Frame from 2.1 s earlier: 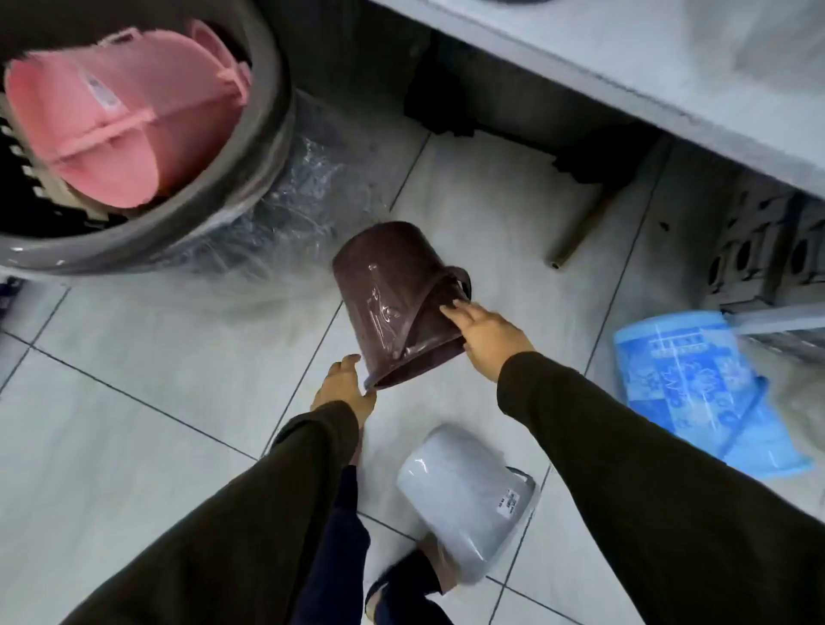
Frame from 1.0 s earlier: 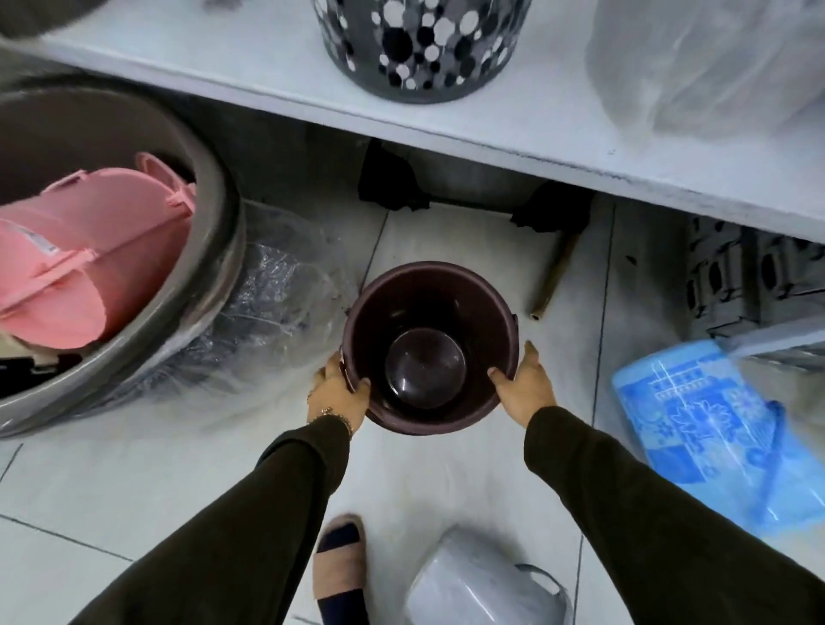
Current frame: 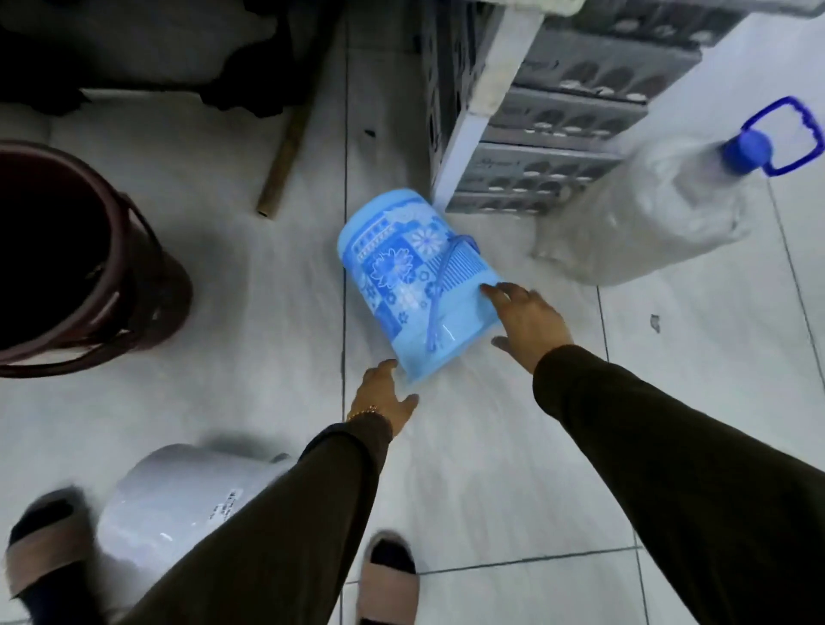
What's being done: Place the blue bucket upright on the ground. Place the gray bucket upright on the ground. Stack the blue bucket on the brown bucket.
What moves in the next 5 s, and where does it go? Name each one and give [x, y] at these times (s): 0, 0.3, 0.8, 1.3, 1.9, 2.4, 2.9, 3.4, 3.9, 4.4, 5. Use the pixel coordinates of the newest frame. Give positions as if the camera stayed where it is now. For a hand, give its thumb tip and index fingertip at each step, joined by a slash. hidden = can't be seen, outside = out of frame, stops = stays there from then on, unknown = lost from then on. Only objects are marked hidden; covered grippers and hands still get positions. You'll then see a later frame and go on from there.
blue patterned bucket: [419, 283] [408, 308] [400, 264] [397, 270] [397, 270] [397, 270] [397, 270] [397, 270] [376, 280] [47, 207] outside
small gray bucket: [181, 509] [181, 509] [181, 509] [181, 509] [186, 542] [239, 483] [252, 500] [268, 498] stops
left hand: [413, 399]/[394, 360] [352, 367]/[322, 350] [332, 284]/[303, 270] [268, 357]/[254, 298] outside/[221, 612] outside/[139, 597] outside/[147, 573] [272, 354]/[253, 343] [319, 341]/[302, 329] outside outside
right hand: [499, 330]/[487, 285] [491, 278]/[495, 275] [475, 285]/[485, 291] [432, 328]/[465, 295] outside outside/[213, 615] [224, 620]/[244, 556] [444, 348]/[465, 348] [442, 318]/[478, 273] [176, 276]/[232, 119] outside

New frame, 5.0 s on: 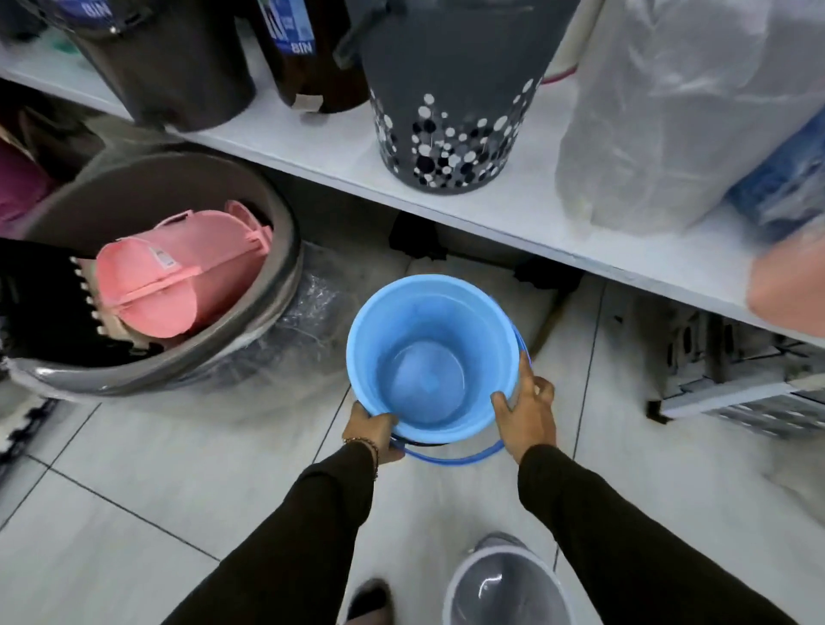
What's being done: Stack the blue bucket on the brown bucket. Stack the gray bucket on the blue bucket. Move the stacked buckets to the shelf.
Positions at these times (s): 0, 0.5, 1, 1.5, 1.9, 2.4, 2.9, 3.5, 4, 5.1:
brown bucket: [427, 374] [427, 374] [427, 374] [427, 374] [427, 374] hidden hidden [406, 515] [372, 555] outside
blue patterned bucket: [433, 360] [422, 377] [422, 377] [422, 377] [422, 377] [422, 377] [426, 381] [417, 413] [385, 336] outside
small gray bucket: [507, 588] [507, 588] [507, 588] [537, 568] [545, 396] [423, 372] [428, 388] [420, 419] [407, 344] outside
left hand: [392, 424]/[384, 403] [391, 422]/[366, 381] [448, 602]/[431, 559] outside/[484, 589] [496, 478]/[472, 431] [386, 404]/[356, 384] [378, 402]/[358, 383] [356, 448]/[344, 416] [212, 416]/[197, 344] outside
right hand: [496, 392]/[524, 353] [485, 421]/[521, 383] outside/[593, 613] outside [648, 483]/[680, 451] [473, 387]/[485, 369] [453, 414]/[501, 385] [472, 446]/[516, 417] [562, 428]/[669, 328] outside

